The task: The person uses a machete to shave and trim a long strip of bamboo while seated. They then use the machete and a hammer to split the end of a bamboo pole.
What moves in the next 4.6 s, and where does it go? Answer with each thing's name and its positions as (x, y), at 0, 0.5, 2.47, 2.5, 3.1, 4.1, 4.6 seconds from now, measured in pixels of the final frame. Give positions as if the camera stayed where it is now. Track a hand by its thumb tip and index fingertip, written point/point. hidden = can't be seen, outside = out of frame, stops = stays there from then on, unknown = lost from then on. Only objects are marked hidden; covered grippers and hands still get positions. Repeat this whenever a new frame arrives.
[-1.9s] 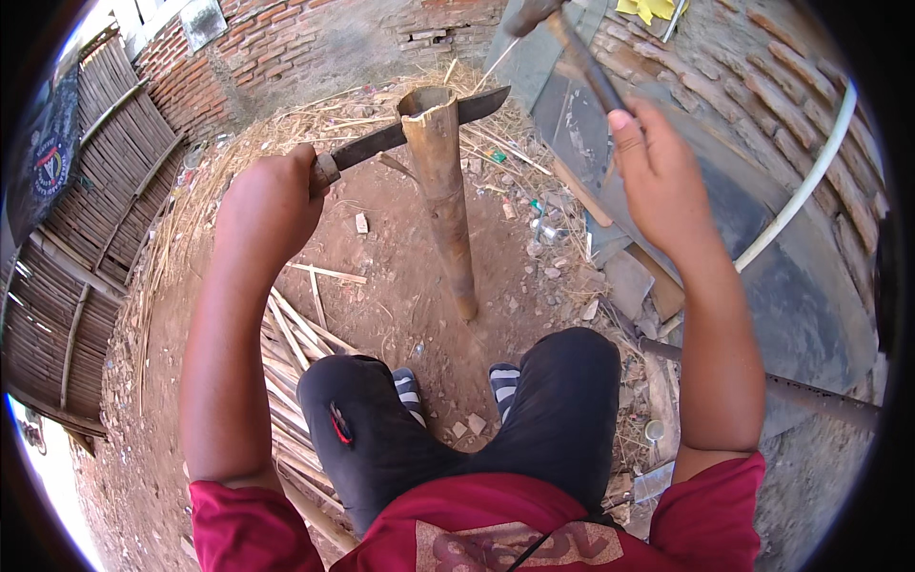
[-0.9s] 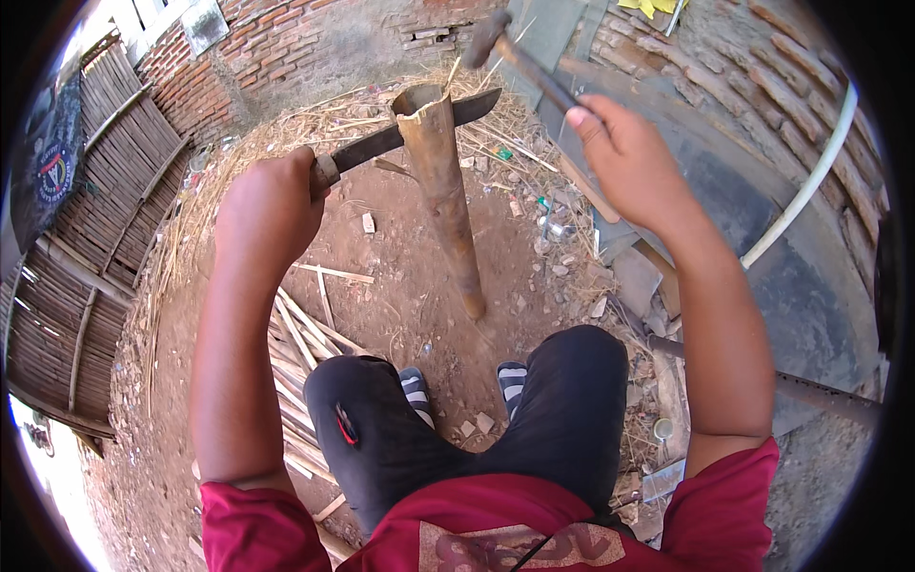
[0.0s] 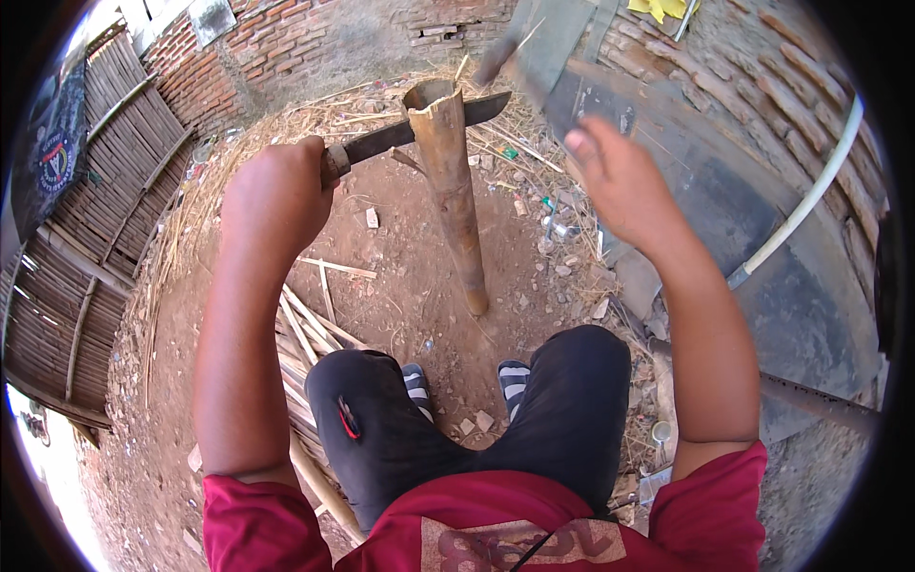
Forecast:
hammer with dark wooden handle: (538, 92) (584, 60) (444, 129) (450, 102) (449, 144) (557, 65) (536, 84)
left hand: (324, 184)/(305, 174) (333, 174)/(311, 167) (349, 199)/(323, 188) (349, 199)/(323, 189) (353, 202)/(328, 194) (351, 196)/(321, 192) (346, 194)/(317, 194)
right hand: (573, 131)/(580, 133) (607, 115)/(601, 121) (501, 162)/(518, 170) (503, 155)/(514, 162) (489, 186)/(514, 190) (587, 107)/(591, 119) (572, 123)/(584, 141)

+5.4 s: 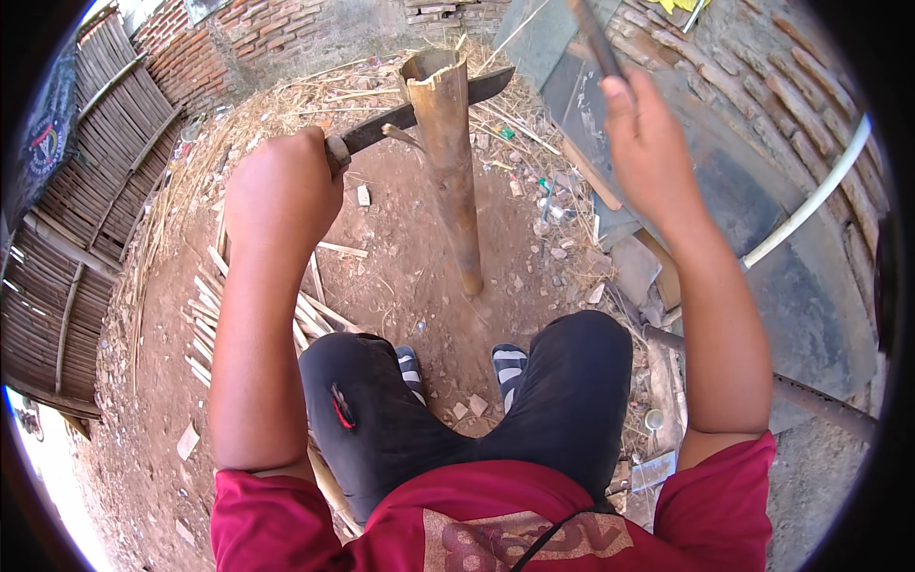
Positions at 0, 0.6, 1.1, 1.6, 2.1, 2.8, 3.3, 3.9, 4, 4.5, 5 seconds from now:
machete with wooden handle: (396, 119) (385, 121) (389, 124) (377, 128) (377, 125) (382, 120) (430, 104) (435, 103) (449, 108) (433, 107) (421, 105)
hammer with dark wooden handle: (592, 33) (575, 24) (537, 96) (567, 41) (535, 105) (531, 96) (555, 16) (501, 109) (494, 104) (561, 48) (501, 117)
thick bamboo pole: (453, 176) (444, 175) (447, 178) (437, 181) (438, 176) (446, 175) (476, 171) (480, 175) (491, 175) (480, 173) (474, 169)
left hand: (331, 171)/(303, 169) (325, 166)/(302, 165) (321, 165)/(302, 166) (311, 170)/(298, 169) (319, 163)/(297, 159) (325, 161)/(303, 155) (371, 145)/(332, 121) (374, 148)/(342, 135) (381, 145)/(351, 131) (372, 145)/(344, 132) (361, 143)/(343, 135)
right hand: (595, 86)/(596, 101) (604, 74)/(607, 94) (581, 105)/(586, 128) (592, 82)/(599, 105) (555, 142)/(571, 152) (557, 128)/(569, 138) (615, 82)/(599, 88) (536, 167)/(550, 168) (540, 162)/(549, 169) (583, 136)/(581, 146) (560, 163)/(568, 179)

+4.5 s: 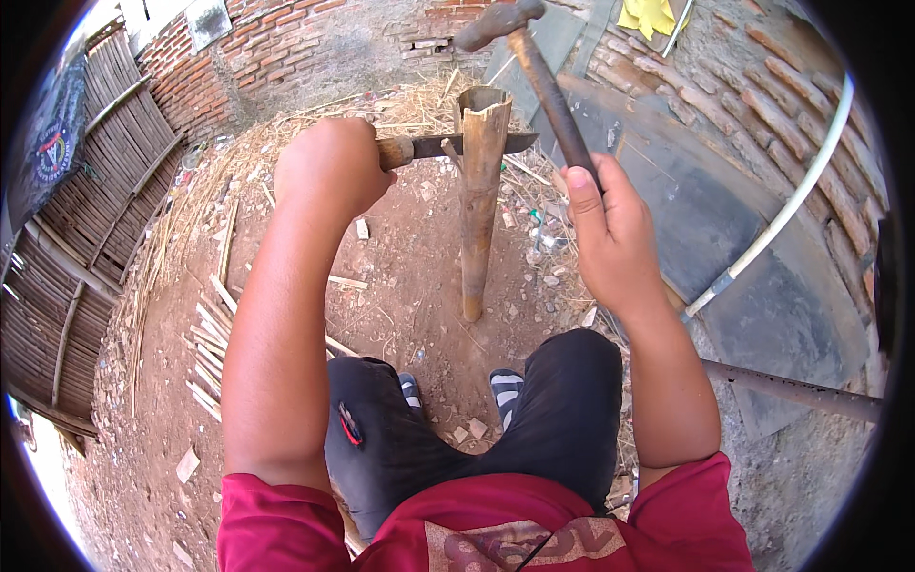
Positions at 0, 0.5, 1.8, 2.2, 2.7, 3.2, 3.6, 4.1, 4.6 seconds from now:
machete with wooden handle: (437, 146) (426, 144) (437, 149) (436, 150) (429, 157) (432, 156) (429, 157) (424, 160) (431, 159)
hammer with dark wooden handle: (548, 93) (497, 156) (540, 87) (495, 154) (505, 132) (536, 91) (524, 115) (504, 145) (552, 89)
left hand: (383, 181)/(358, 167) (373, 179)/(356, 171) (366, 176)/(358, 173) (363, 180)/(357, 176) (356, 187)/(352, 185) (375, 187)/(356, 182) (370, 187)/(354, 184) (356, 191)/(350, 189) (369, 192)/(357, 189)
right hand: (567, 171)/(567, 179) (548, 195)/(557, 209) (563, 161)/(565, 170) (544, 184)/(553, 199) (543, 183)/(554, 199) (549, 176)/(554, 191) (549, 184)/(556, 192) (543, 193)/(550, 204) (563, 173)/(563, 179)

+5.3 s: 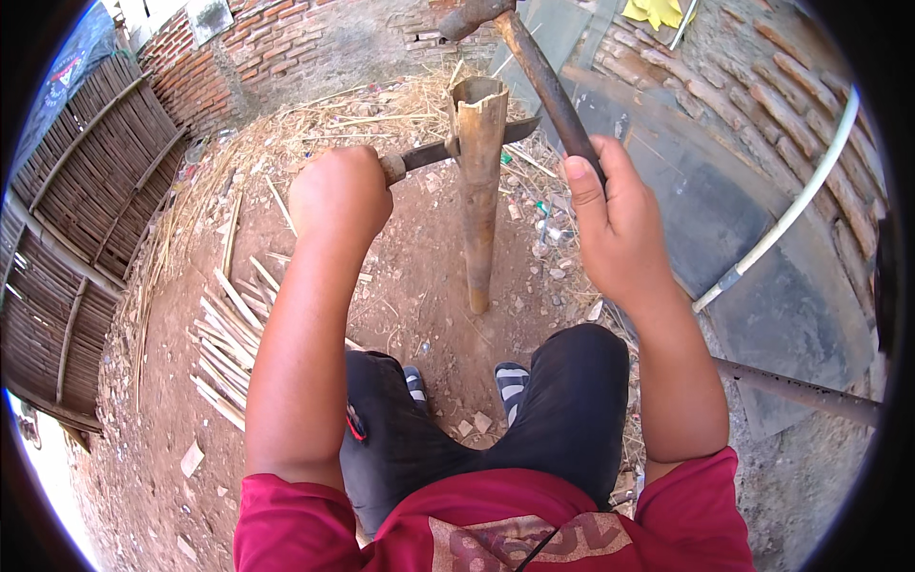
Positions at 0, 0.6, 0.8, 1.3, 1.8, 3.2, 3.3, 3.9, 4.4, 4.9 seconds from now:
machete with wooden handle: (435, 152) (427, 151) (435, 152) (431, 152) (435, 152) (417, 156) (416, 155) (422, 157) (419, 157) (411, 159)
hammer with dark wooden handle: (543, 82) (508, 120) (496, 170) (523, 148) (602, 100) (572, 103) (596, 65) (547, 135) (588, 80) (546, 135)
thick bamboo pole: (479, 197) (474, 197) (480, 197) (476, 196) (481, 195) (466, 195) (464, 196) (470, 198) (467, 196) (460, 197)
left hand: (361, 185)/(360, 183) (366, 189)/(351, 185) (373, 186)/(357, 181) (370, 192)/(353, 189) (365, 185)/(361, 184) (350, 190)/(341, 189) (355, 188)/(341, 187) (349, 190)/(343, 187) (355, 193)/(342, 188) (341, 192)/(336, 189)
right hand: (560, 166)/(566, 164) (543, 193)/(556, 190) (521, 225)/(541, 222) (557, 207)/(562, 207) (614, 159)/(615, 167) (609, 141)/(618, 163) (617, 124)/(627, 149) (579, 164)/(590, 177) (613, 135)/(616, 152) (579, 166)/(594, 180)

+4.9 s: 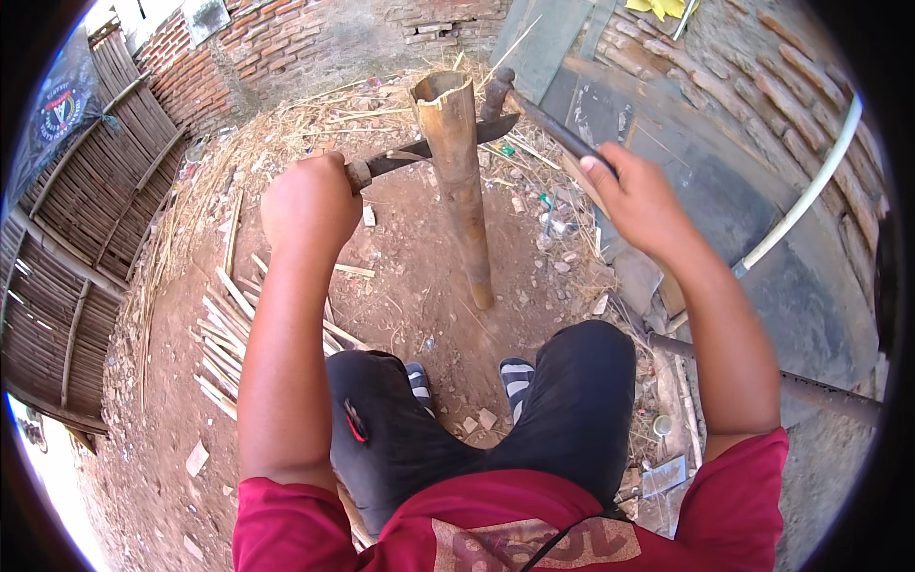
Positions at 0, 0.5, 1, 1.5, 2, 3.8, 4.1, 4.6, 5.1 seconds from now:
machete with wooden handle: (410, 153) (406, 154) (407, 155) (404, 153) (404, 154) (449, 148) stops
hammer with dark wooden handle: (549, 127) (579, 59) (547, 140) (563, 97) (578, 99) (522, 113) (523, 131) (511, 140) (563, 81)
thick bamboo pole: (462, 192) (458, 193) (461, 194) (456, 192) (456, 194) (491, 196) stops
left hand: (340, 189)/(334, 186) (342, 189)/(329, 187) (335, 189)/(332, 186) (336, 189)/(325, 186) (338, 190)/(328, 185) (401, 191)/(366, 178) (392, 182)/(362, 170) (395, 179)/(368, 170) (384, 182)/(364, 174)
right hand: (583, 159)/(599, 173) (607, 121)/(615, 143) (585, 167)/(600, 182) (596, 139)/(607, 163) (598, 143)/(605, 164) (557, 177)/(569, 200) (553, 185)/(565, 208) (551, 189)/(561, 207) (578, 167)/(583, 186)

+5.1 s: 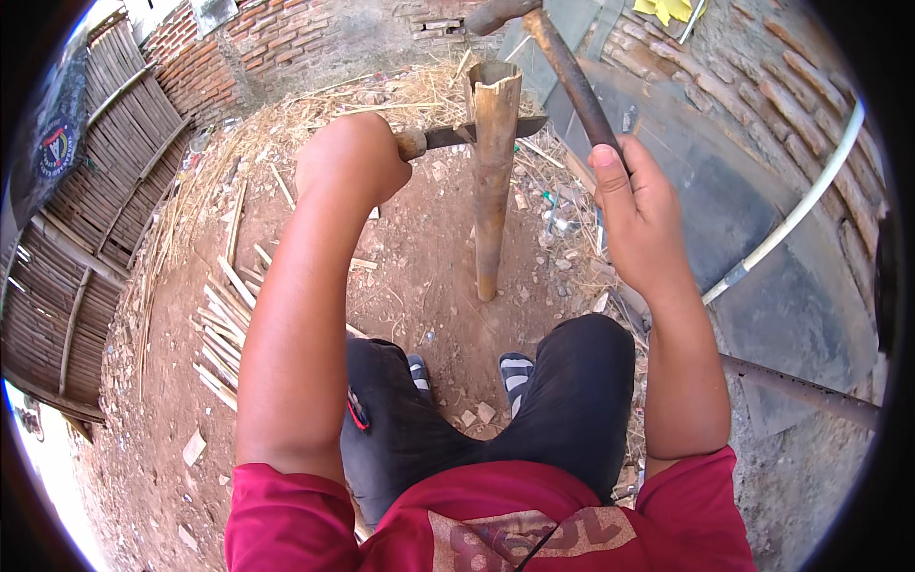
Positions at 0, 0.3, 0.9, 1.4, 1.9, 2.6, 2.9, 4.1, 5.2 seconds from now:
hammer with dark wooden handle: (569, 77) (548, 108) (516, 155) (545, 85) (525, 128) (542, 80) (557, 72) (502, 169) (504, 156)
left hand: (390, 172)/(371, 164) (382, 171)/(369, 166) (387, 168)/(375, 166) (380, 176)/(369, 172) (386, 175)/(377, 173) (380, 187)/(372, 185) (384, 188)/(376, 183) (394, 191)/(377, 191) (392, 187)/(384, 186)
right hand: (582, 160)/(586, 179) (575, 168)/(584, 190) (559, 190)/(569, 205) (571, 158)/(583, 182) (547, 179)/(563, 196) (553, 166)/(568, 178) (569, 147)/(585, 167) (537, 190)/(564, 203) (539, 197)/(565, 208)

